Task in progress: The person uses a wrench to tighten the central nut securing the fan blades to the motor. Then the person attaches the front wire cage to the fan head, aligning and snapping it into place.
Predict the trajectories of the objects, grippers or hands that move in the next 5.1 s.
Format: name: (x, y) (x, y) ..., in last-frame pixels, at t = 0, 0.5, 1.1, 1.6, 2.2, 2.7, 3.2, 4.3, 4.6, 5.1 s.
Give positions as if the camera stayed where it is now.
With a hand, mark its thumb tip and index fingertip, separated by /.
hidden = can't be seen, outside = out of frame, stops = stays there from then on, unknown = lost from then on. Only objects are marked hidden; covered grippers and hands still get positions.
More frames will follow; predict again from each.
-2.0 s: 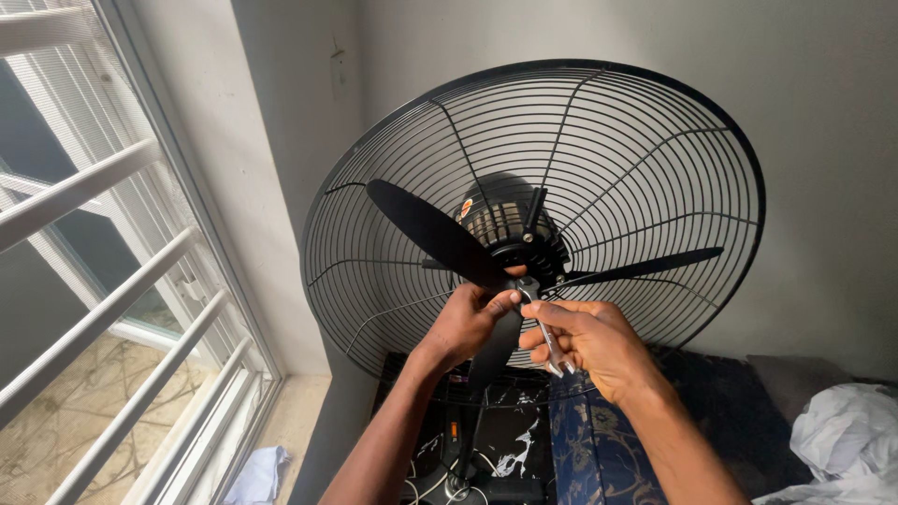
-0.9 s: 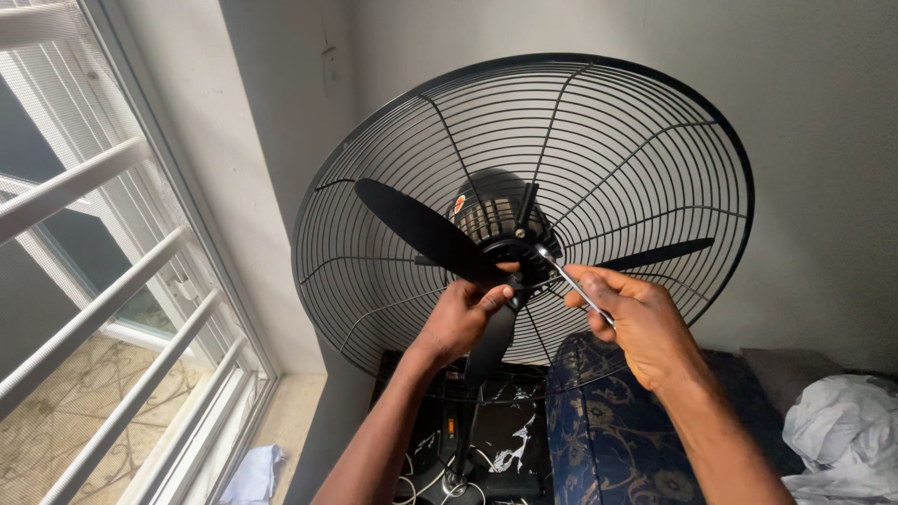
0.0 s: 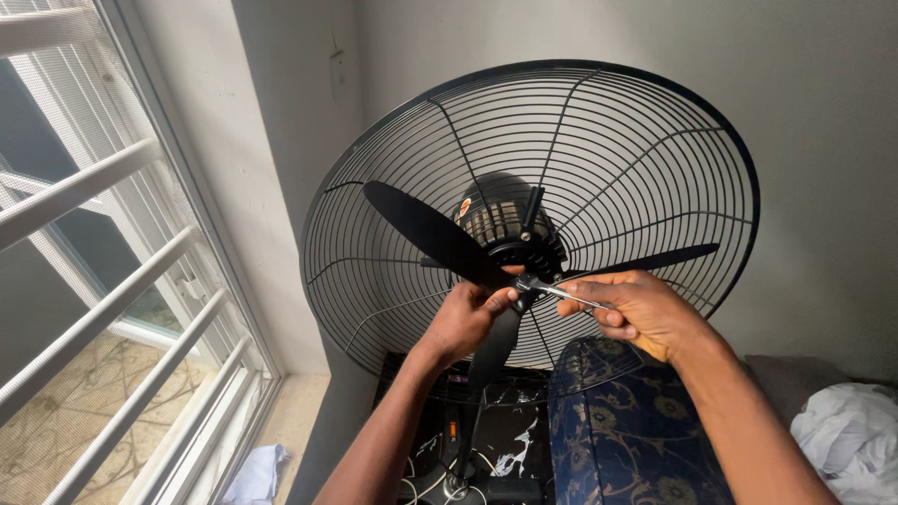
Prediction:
silver open-ended wrench: (567, 295) (506, 317) (581, 289) (569, 301) (564, 302) (558, 323) (493, 321) (567, 312) (568, 310) (491, 310)
left hand: (515, 292)/(522, 271) (520, 306)/(522, 274) (518, 293)/(525, 271) (515, 290)/(521, 267) (513, 293)/(519, 270) (511, 291)/(517, 270) (510, 293)/(519, 297) (513, 289)/(520, 267) stops
right hand: (577, 286)/(566, 288) (517, 299)/(501, 301) (584, 277)/(569, 268) (578, 295)/(562, 300) (575, 295)/(557, 299) (559, 303)/(540, 310) (503, 300)/(479, 304) (567, 295)/(556, 306) (566, 289)/(554, 302) (507, 288)/(490, 297)

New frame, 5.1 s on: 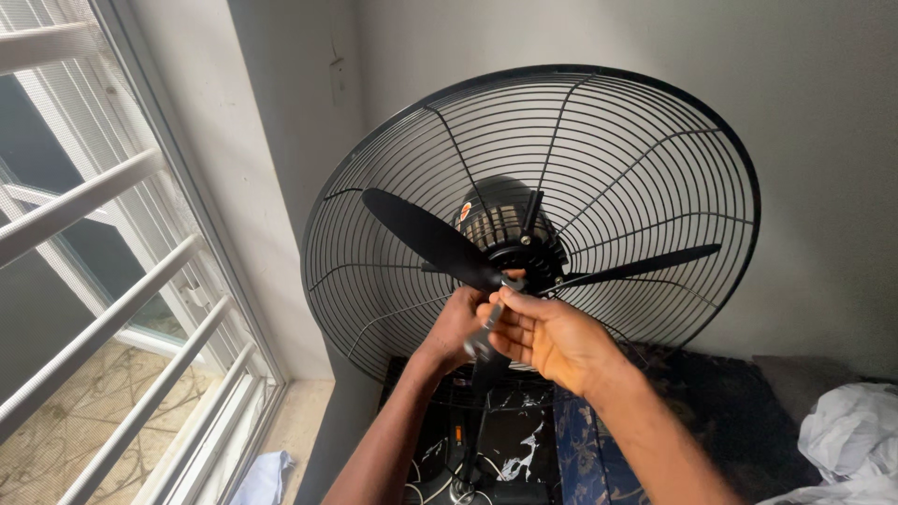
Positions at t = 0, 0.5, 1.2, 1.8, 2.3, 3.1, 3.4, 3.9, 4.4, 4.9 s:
silver open-ended wrench: (494, 316) (589, 289) (566, 324) (502, 323) (556, 305) (571, 308) (567, 310) (488, 314) (536, 308) (578, 321)
left hand: (514, 301)/(522, 275) (513, 297)/(520, 276) (512, 297)/(519, 276) (514, 326)/(519, 276) (514, 297)/(521, 276) (512, 299)/(520, 279) (513, 299)/(520, 278) (509, 321)/(525, 282) (517, 298)/(521, 283) (512, 299)/(518, 277)
right hand: (510, 294)/(493, 303) (580, 284)/(566, 268) (565, 313)/(549, 322) (507, 300)/(491, 309) (552, 309)/(539, 288) (575, 296)/(560, 316) (562, 295)/(550, 318) (498, 295)/(475, 306) (542, 302)/(525, 301) (574, 309)/(555, 302)

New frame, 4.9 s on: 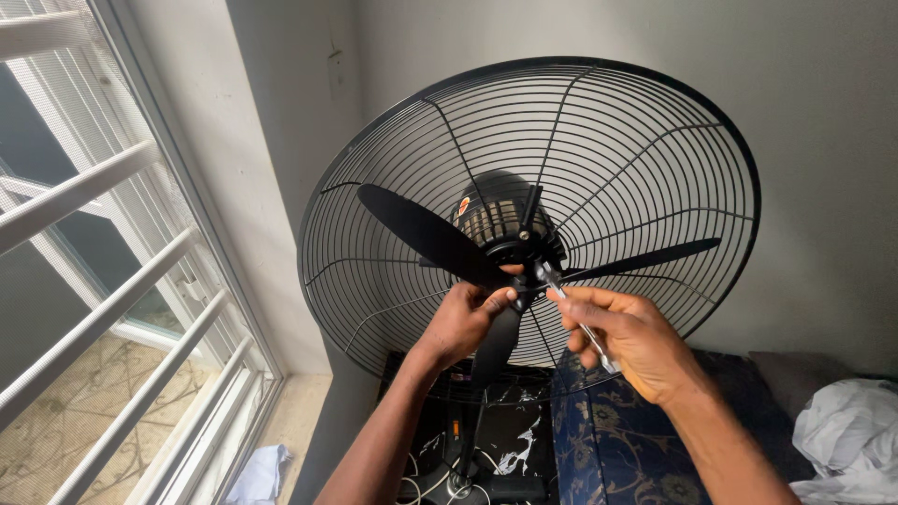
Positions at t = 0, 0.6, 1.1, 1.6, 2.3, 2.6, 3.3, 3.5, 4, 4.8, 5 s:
silver open-ended wrench: (578, 317) (561, 316) (522, 325) (510, 322) (513, 315) (509, 307) (553, 294) (566, 289) (568, 305) (570, 308) (564, 328)
left hand: (511, 295)/(518, 273) (511, 295)/(516, 275) (514, 296)/(522, 272) (515, 308)/(522, 278) (388, 196)/(458, 220) (388, 200)/(453, 225) (498, 273)/(512, 277) (515, 297)/(508, 278) stops
right hand: (574, 306)/(554, 298) (560, 305)/(538, 311) (528, 305)/(507, 308) (520, 297)/(501, 298) (523, 292)/(512, 299) (519, 295)/(508, 299) (542, 303)/(526, 303) (575, 307)/(560, 297) (576, 293)/(564, 317) (572, 295)/(563, 323) (556, 301)/(542, 331)

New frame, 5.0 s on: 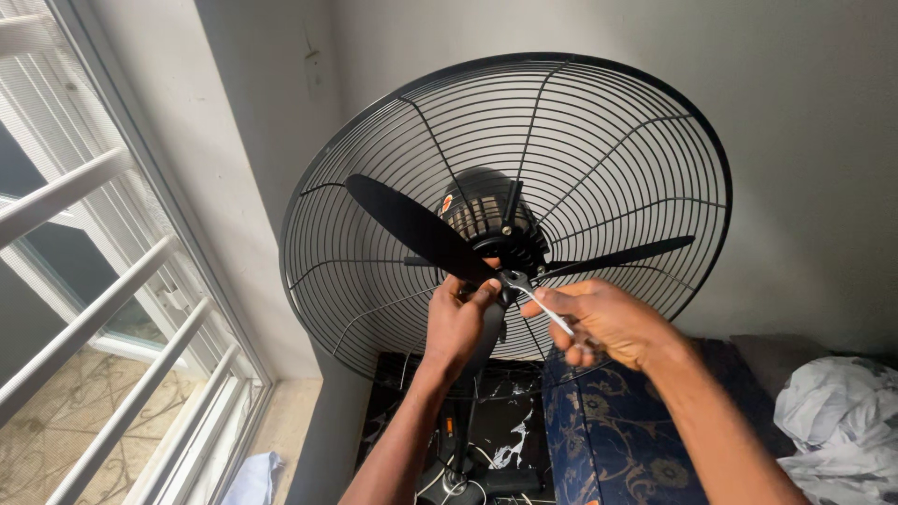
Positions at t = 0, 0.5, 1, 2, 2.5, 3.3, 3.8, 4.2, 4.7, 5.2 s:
silver open-ended wrench: (549, 311) (526, 311) (523, 315) (350, 453) outside outside outside outside hidden hidden
black three-blade fan propeller: (500, 283) (499, 285) (500, 286) (500, 320) (500, 320) (500, 320) (500, 320) (500, 320) (485, 307) (515, 275)
left hand: (494, 283)/(495, 264) (494, 284)/(495, 266) (495, 287)/(493, 270) (347, 395)/(357, 398) outside outside outside outside/(319, 501) (476, 365)/(457, 334) (737, 467)/(737, 450)
right hand: (539, 285)/(527, 315) (525, 289)/(517, 302) (521, 287)/(513, 301) (373, 397)/(365, 431) outside/(286, 501) outside outside (333, 496)/(329, 487) (548, 311)/(539, 276) (448, 461)/(433, 459)

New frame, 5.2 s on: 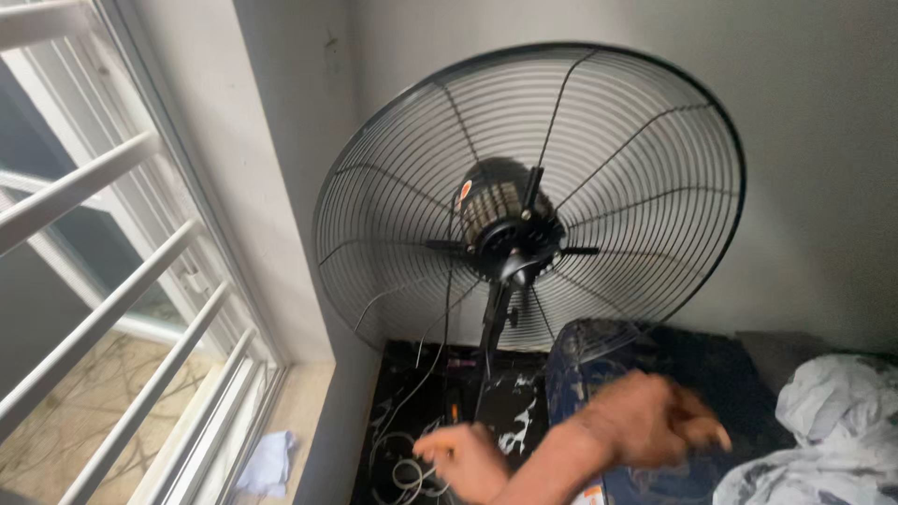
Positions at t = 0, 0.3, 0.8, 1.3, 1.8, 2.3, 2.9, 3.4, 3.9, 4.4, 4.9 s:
left hand: (711, 442)/(712, 428) (518, 329)/(521, 332) (482, 406)/(490, 404) (497, 424)/(504, 426) (521, 458)/(530, 460) (573, 485)/(591, 488) outside outside/(657, 502) (642, 503)/(625, 499) (605, 486)/(591, 486) (528, 496)/(516, 498)
right hand: (438, 444)/(423, 442) (497, 376)/(492, 381) (525, 412)/(513, 408) (561, 429)/(549, 428) (593, 482)/(578, 480) outside outside outside outside outside outside

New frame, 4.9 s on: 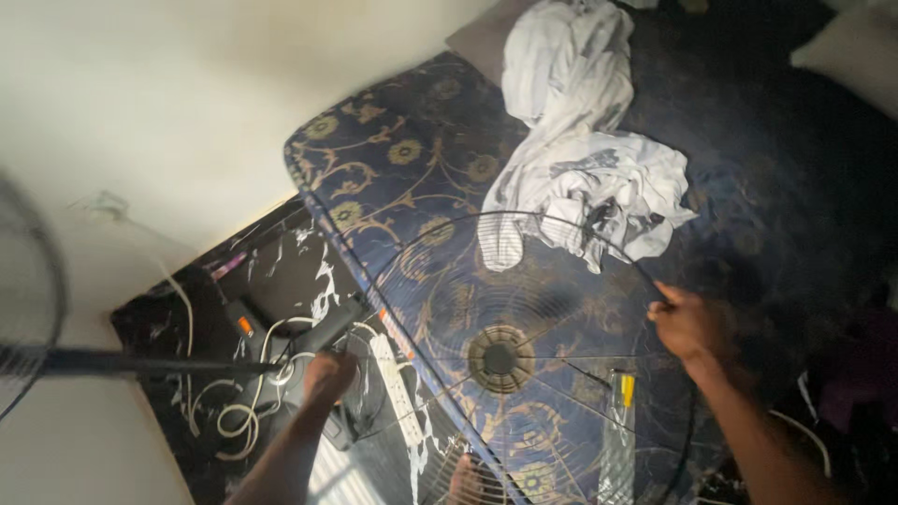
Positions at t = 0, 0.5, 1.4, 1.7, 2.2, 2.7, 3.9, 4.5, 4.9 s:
front wire fan cage with logo badge: (500, 361) (451, 491) outside outside outside hidden hidden hidden hidden
left hand: (348, 359)/(343, 365) (289, 496)/outside outside outside outside unknown
right hand: (649, 307)/(655, 284) (581, 351)/(570, 325) (416, 276)/(426, 294) (271, 201)/(327, 272) (78, 68)/(187, 121) outside/(111, 30) outside outside outside

